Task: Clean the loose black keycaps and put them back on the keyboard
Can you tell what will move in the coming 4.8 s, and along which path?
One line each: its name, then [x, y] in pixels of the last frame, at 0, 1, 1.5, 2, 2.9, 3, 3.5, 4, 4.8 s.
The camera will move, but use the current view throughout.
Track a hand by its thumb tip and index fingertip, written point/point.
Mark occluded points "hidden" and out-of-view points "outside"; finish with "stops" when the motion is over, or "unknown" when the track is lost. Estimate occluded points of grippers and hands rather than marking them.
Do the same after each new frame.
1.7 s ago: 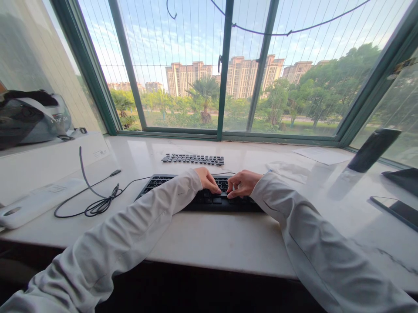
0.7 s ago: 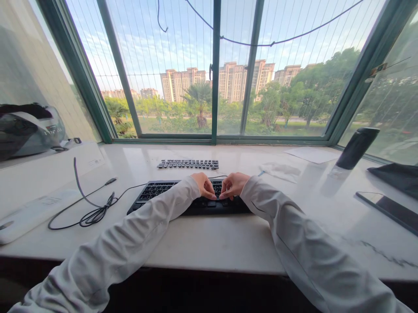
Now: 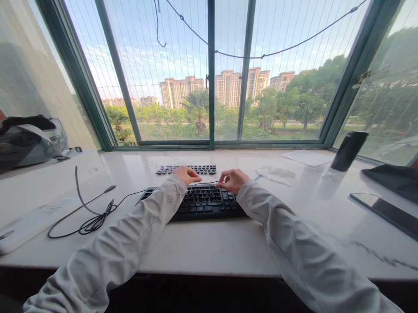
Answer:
white cleaning wipe: [227, 178] [235, 165] [230, 169] [218, 175] [217, 190] [216, 188] [223, 181] [222, 188] [218, 186]
wide black keycap: hidden hidden [222, 163] [215, 167] [212, 171] stops
left hand: [202, 180]/[198, 179] [214, 173]/[212, 173] [219, 168]/[217, 166] [212, 171]/[212, 172] [218, 176]/[214, 169] [217, 175]/[213, 169] [215, 175]/[214, 168] [218, 177]/[216, 171] [217, 174]/[215, 167]
right hand: [217, 188]/[221, 186] [235, 172]/[231, 164] [226, 168]/[224, 170] [219, 170]/[215, 169] [217, 171]/[215, 171] [217, 171]/[216, 171] [226, 164]/[224, 165] [217, 173]/[217, 171] [222, 168]/[221, 165]

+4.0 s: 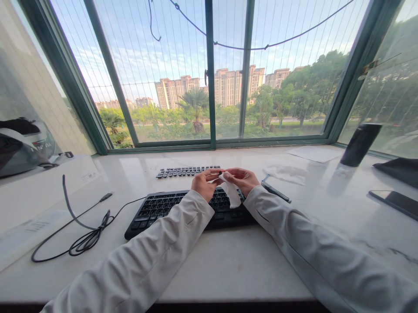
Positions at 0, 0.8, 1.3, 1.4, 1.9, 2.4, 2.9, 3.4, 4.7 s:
white cleaning wipe: [232, 191] [227, 189] [233, 189] [233, 185] [228, 188] [233, 179] [231, 178] [228, 176] [226, 188]
right hand: [225, 176]/[224, 173] [231, 169]/[228, 166] [230, 170]/[228, 168] [233, 168]/[232, 165] [225, 178]/[222, 175] [238, 164]/[240, 162] unknown

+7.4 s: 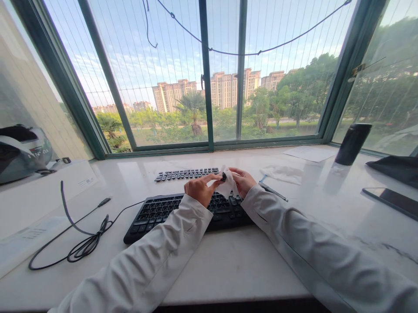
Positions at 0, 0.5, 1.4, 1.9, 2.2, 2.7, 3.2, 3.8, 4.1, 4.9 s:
white cleaning wipe: [227, 184] [230, 186] [225, 186] [226, 189] [228, 190] [223, 191] [227, 187] [237, 172] [238, 174] hidden
left hand: [222, 182]/[219, 178] [224, 180]/[222, 176] [221, 179]/[219, 177] [224, 178]/[222, 177] [225, 180]/[222, 178] [223, 179]/[220, 179] [220, 176]/[219, 180] [214, 172]/[212, 175] [218, 173]/[216, 176] [218, 178]/[219, 176]
right hand: [225, 173]/[225, 170] [226, 173]/[225, 168] [225, 173]/[225, 165] [224, 173]/[224, 169] [223, 176]/[223, 167] [220, 186]/[218, 172] [224, 175]/[222, 170] [224, 175]/[225, 169] [223, 176]/[225, 172] [221, 184]/[220, 175]

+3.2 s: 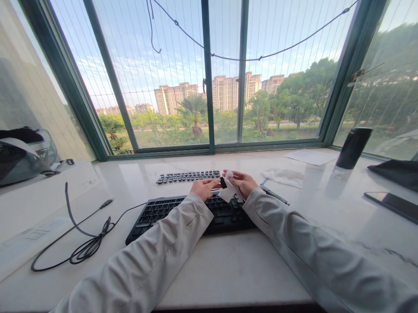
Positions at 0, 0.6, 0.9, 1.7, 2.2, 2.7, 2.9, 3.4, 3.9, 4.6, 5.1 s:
white cleaning wipe: [229, 190] [238, 175] [240, 177] hidden hidden hidden hidden hidden [234, 197] [231, 197] hidden
wide black keycap: [223, 183] [219, 175] [222, 176] [219, 183] [224, 198] [225, 207] [225, 207] [225, 209] hidden hidden hidden
left hand: [222, 178]/[221, 182] [216, 174]/[214, 177] [220, 176]/[218, 179] [220, 180]/[221, 179] [223, 198]/[223, 195] [223, 207]/[222, 202] [223, 208]/[223, 203] [219, 211]/[223, 210] [221, 214]/[220, 211] [212, 190]/[210, 190] [209, 179]/[206, 181]
right hand: [226, 178]/[224, 172] [226, 178]/[227, 172] [225, 179]/[227, 175] [223, 187]/[222, 178] [225, 198]/[227, 197] [228, 207]/[228, 206] [229, 207]/[229, 205] [228, 208]/[230, 206] [226, 208]/[233, 203] [226, 206]/[229, 202] [233, 184]/[235, 183]

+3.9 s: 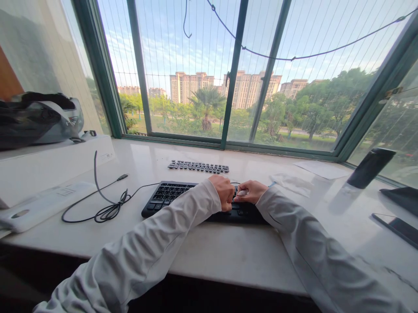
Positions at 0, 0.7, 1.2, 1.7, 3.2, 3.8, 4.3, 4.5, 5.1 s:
left hand: [230, 206]/[228, 203] [223, 182]/[220, 182] [221, 172]/[217, 173] [219, 174]/[216, 172] unknown
right hand: [234, 201]/[240, 199] [234, 200]/[236, 197] [243, 181]/[244, 180] [246, 180]/[245, 180] [252, 172]/[247, 171] unknown

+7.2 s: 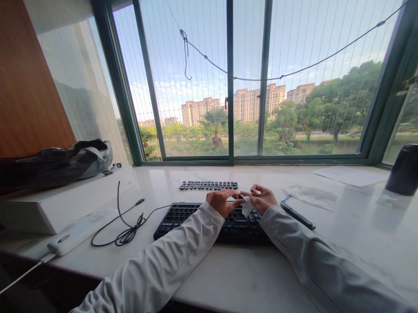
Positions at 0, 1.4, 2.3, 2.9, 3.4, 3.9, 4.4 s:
small black keycap: [241, 198] [237, 190] [238, 192] [238, 191] [235, 192] stops
left hand: [245, 201]/[240, 197] [238, 195]/[238, 186] [240, 197]/[239, 191] [239, 195]/[237, 189] [235, 195]/[237, 191] [236, 194]/[237, 189] [240, 200]/[237, 189]
right hand: [240, 195]/[255, 196] [241, 189]/[245, 192] [243, 193]/[250, 192] [249, 190]/[253, 189] [238, 195]/[238, 195] stops

